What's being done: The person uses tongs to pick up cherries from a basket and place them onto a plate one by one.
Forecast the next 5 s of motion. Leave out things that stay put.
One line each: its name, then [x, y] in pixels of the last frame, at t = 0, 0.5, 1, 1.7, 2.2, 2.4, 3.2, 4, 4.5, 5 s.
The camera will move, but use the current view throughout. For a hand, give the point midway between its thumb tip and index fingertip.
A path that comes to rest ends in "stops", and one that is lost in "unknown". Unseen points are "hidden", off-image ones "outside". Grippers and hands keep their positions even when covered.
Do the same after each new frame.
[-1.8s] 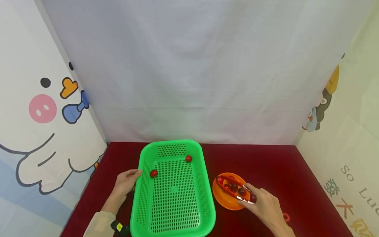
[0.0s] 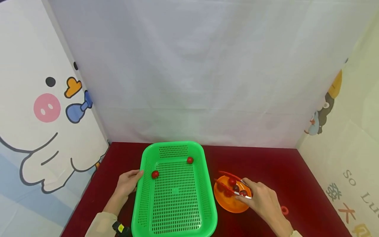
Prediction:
red kitchen tongs: [243, 190] [239, 183] [236, 178] [228, 171] [220, 168] [218, 166] [210, 163] [203, 162] stops
right hand: [233, 185] [230, 179] [227, 175] [218, 170] [212, 167] [209, 165] [200, 162] [196, 163] stops

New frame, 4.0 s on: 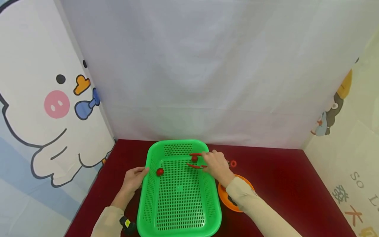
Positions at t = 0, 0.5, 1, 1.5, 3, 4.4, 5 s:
red kitchen tongs: [207, 161] [205, 160] [206, 160] [208, 161] [221, 171] [244, 185] [253, 199]
red cherry tomato: [194, 159] [194, 159] [194, 159] [194, 159] [198, 159] [217, 166] [227, 180]
right hand: [200, 162] [199, 159] [200, 160] [200, 160] [212, 167] [235, 180] [243, 193]

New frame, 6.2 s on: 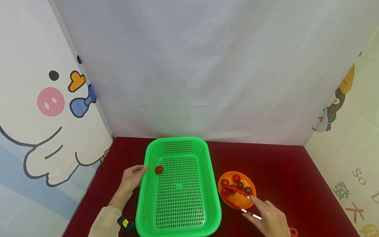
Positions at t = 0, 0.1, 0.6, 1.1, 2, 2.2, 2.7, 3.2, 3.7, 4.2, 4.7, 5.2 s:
red kitchen tongs: [252, 207] [252, 207] [254, 202] [250, 192] [234, 178] [231, 176] [221, 171] [213, 167] [205, 166] [198, 165] [192, 167] [186, 166]
right hand: [240, 202] [240, 202] [241, 196] [240, 186] [225, 175] [223, 173] [214, 168] [206, 164] [198, 163] [193, 165] [187, 168] [183, 169]

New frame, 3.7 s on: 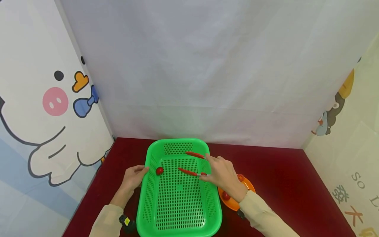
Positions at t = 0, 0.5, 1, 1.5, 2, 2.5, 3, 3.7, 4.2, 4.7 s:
red kitchen tongs: [205, 167] [199, 166] [192, 168] [187, 167] [182, 168] [180, 169] [180, 169] [188, 168] [195, 169] [201, 171]
red cherry tomato: [159, 171] [159, 171] [159, 171] [159, 171] [159, 171] [159, 171] [160, 170] [166, 167] [172, 167] [177, 167]
right hand: [199, 164] [194, 167] [188, 169] [183, 171] [180, 172] [177, 172] [178, 172] [185, 171] [191, 171] [195, 172]

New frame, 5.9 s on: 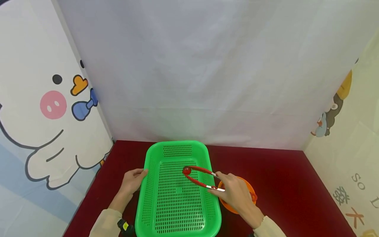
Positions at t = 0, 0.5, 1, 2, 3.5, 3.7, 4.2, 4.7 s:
red kitchen tongs: [215, 182] [224, 187] [234, 194] [256, 208] [269, 220] [270, 220] [275, 215] [284, 208]
red cherry tomato: [187, 171] [195, 173] [205, 175] [228, 185] [238, 201] stops
right hand: [209, 182] [216, 186] [226, 190] [247, 204] [257, 216] [258, 216] [264, 209] [272, 205]

